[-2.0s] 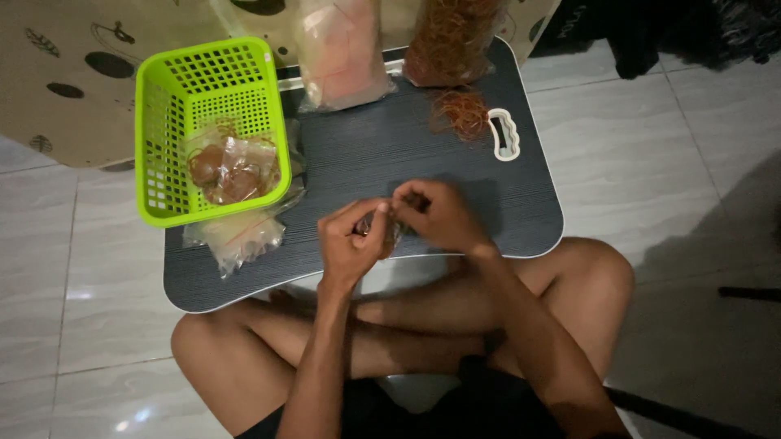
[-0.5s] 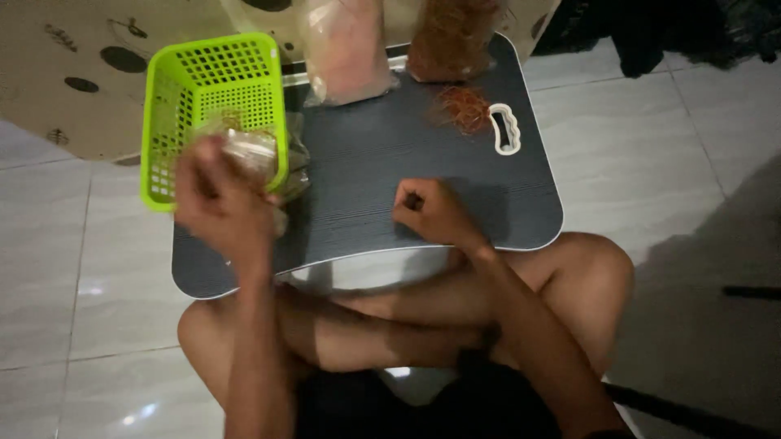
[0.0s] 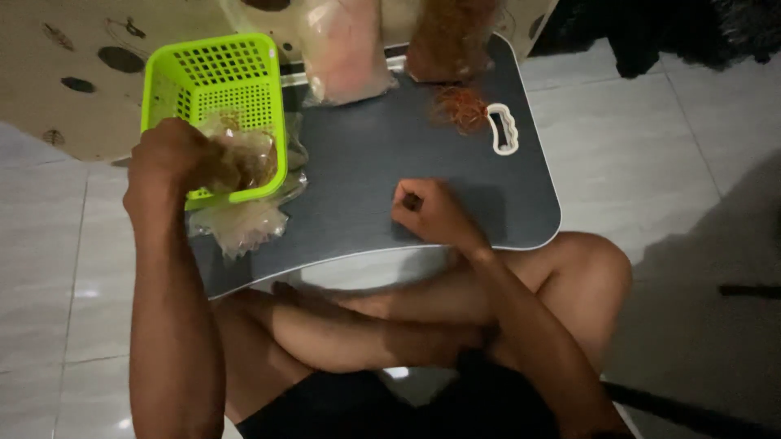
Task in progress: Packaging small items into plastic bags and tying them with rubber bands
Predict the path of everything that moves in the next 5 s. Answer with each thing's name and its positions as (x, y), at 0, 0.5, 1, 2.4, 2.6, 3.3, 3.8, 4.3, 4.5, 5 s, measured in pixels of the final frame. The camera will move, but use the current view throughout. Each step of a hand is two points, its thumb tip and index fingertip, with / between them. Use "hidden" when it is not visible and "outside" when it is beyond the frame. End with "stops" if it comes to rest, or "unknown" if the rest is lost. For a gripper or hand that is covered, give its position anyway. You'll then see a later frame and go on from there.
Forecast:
small filled clear bag of rubber bands: (220, 168) (254, 171) (238, 170) stops
left hand: (222, 172)/(200, 169) (275, 181)/(268, 174) (279, 227)/(264, 223) unknown
right hand: (394, 208)/(405, 215) (390, 209)/(398, 210) (472, 149)/(476, 144) (459, 146)/(472, 150) (458, 148)/(472, 151) (458, 153)/(472, 155) (487, 144)/(528, 130) (484, 141)/(524, 138) (486, 139)/(529, 130) (485, 134)/(534, 127)

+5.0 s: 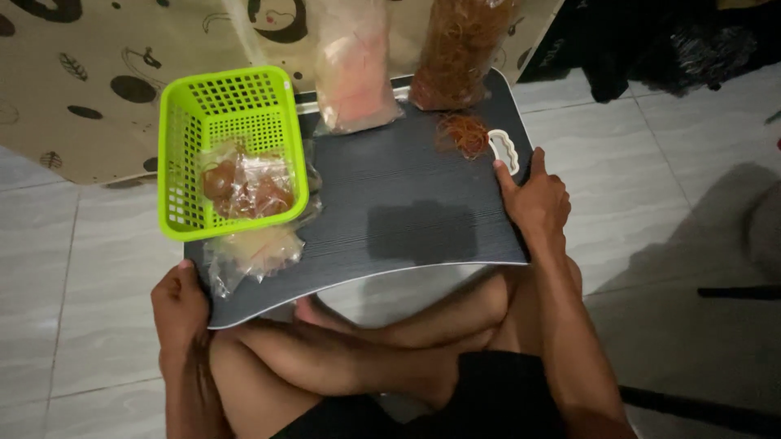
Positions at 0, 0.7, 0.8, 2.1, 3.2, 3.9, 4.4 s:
small clear zip bag: hidden hidden hidden (301, 247) (372, 197) (378, 201) (377, 202)
left hand: (187, 265)/(206, 283) (271, 258)/(253, 263) (262, 257)/(258, 262) (298, 279)/(288, 266) (386, 220)/(375, 174) (392, 214)/(376, 182) (387, 214)/(377, 184)
right hand: (497, 159)/(538, 153) (499, 165)/(536, 160) (498, 166)/(535, 160) (503, 169)/(535, 155) (385, 197)/(377, 193) (387, 200)/(389, 188) (376, 210)/(370, 198)

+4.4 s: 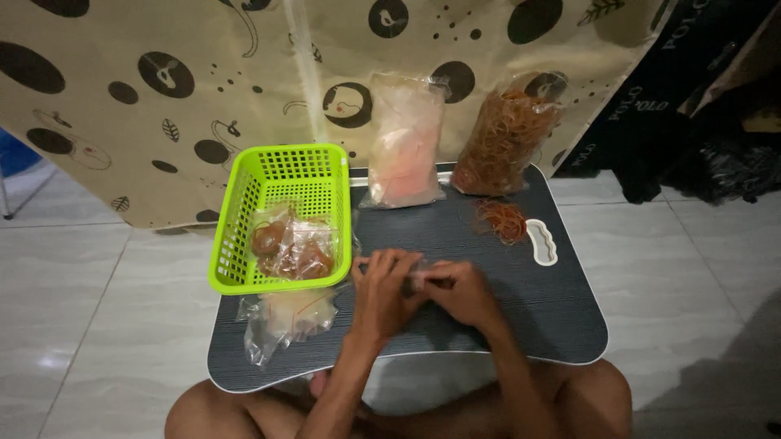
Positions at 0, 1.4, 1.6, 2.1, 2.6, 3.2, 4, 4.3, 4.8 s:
left hand: (427, 291)/(420, 260) (430, 292)/(413, 250) (438, 295)/(414, 260) (443, 305)/(418, 265) (436, 305)/(415, 260) stops
right hand: (417, 286)/(411, 273) (500, 266)/(499, 273) (440, 272)/(442, 279) (466, 237)/(469, 227) (441, 232)/(442, 231) (456, 251)/(451, 246) (495, 221)/(498, 214) (498, 218)/(501, 212) (456, 242)/(459, 233)

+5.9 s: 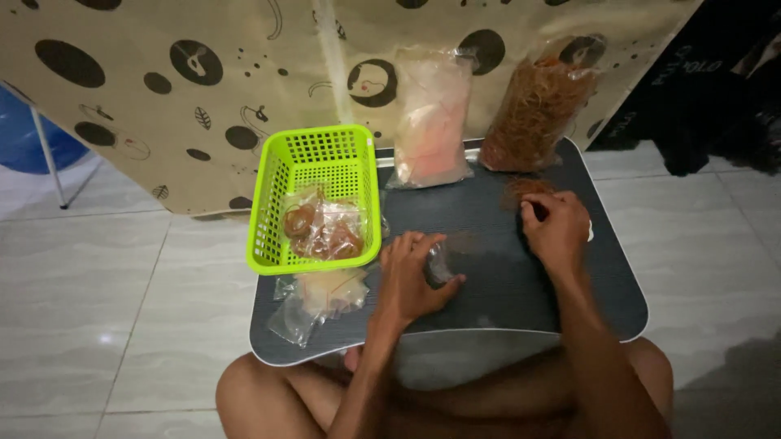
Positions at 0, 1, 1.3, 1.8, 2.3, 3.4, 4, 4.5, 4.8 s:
right hand: (528, 204)/(529, 199) (524, 199)/(526, 192) (534, 195)/(533, 187) (465, 261)/(462, 254) (467, 257)/(470, 248) (525, 220)/(526, 203) (481, 235)/(480, 235) (520, 231)/(517, 218) (544, 221)/(541, 217)

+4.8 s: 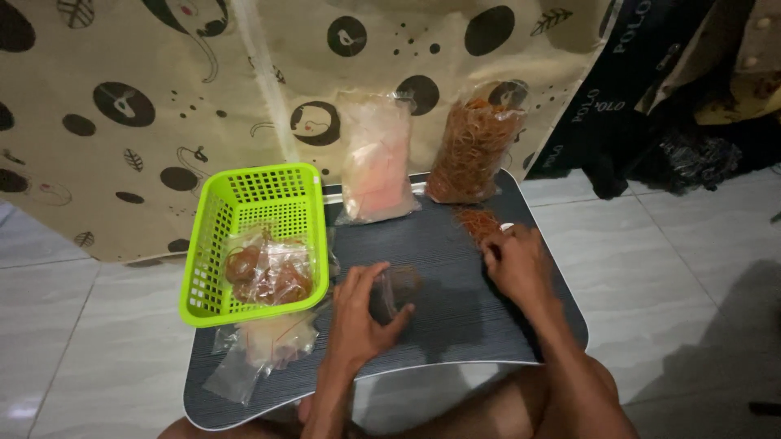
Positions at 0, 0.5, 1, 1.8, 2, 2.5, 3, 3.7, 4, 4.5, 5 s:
left hand: (409, 308)/(391, 267) (411, 306)/(388, 264) (410, 306)/(391, 268) (427, 325)/(400, 277) (412, 313)/(397, 274) (415, 312)/(401, 284) (416, 313)/(392, 284) (405, 298)/(387, 275) (405, 319)/(398, 288) (400, 311)/(395, 285) (409, 302)/(388, 270)
right hand: (489, 252)/(485, 247) (454, 261)/(451, 264) (454, 277)/(447, 265) (490, 235)/(484, 232) (439, 257)/(436, 257) (418, 290)/(418, 286) (478, 240)/(477, 224) (422, 278)/(422, 276) (411, 299)/(408, 291) (419, 281)/(420, 258) (453, 238)/(451, 232)

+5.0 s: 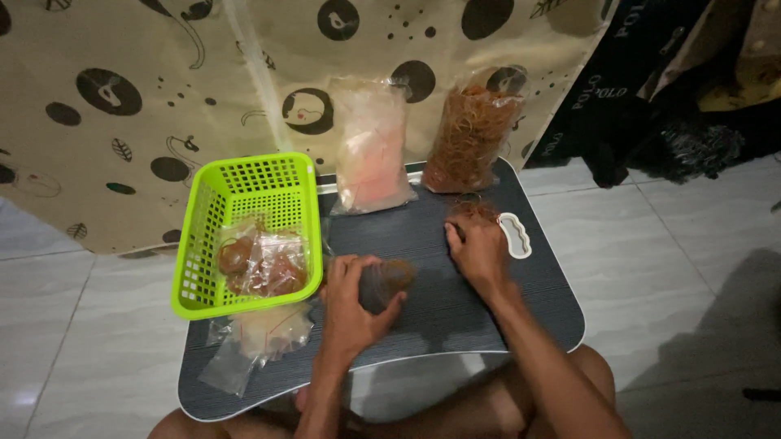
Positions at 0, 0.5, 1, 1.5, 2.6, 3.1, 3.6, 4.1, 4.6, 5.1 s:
left hand: (403, 294)/(382, 263) (403, 309)/(393, 274) (411, 307)/(395, 276) (409, 296)/(388, 264) (416, 306)/(386, 255) (423, 320)/(405, 264) (415, 305)/(382, 253) stops
right hand: (449, 229)/(447, 223) (402, 284)/(404, 278) (429, 248)/(425, 242) (452, 231)/(454, 229) (403, 280)/(404, 277) (410, 261)/(406, 259) (473, 232)/(482, 232) (478, 223)/(483, 222) (494, 202)/(491, 202) (403, 262)/(405, 256)

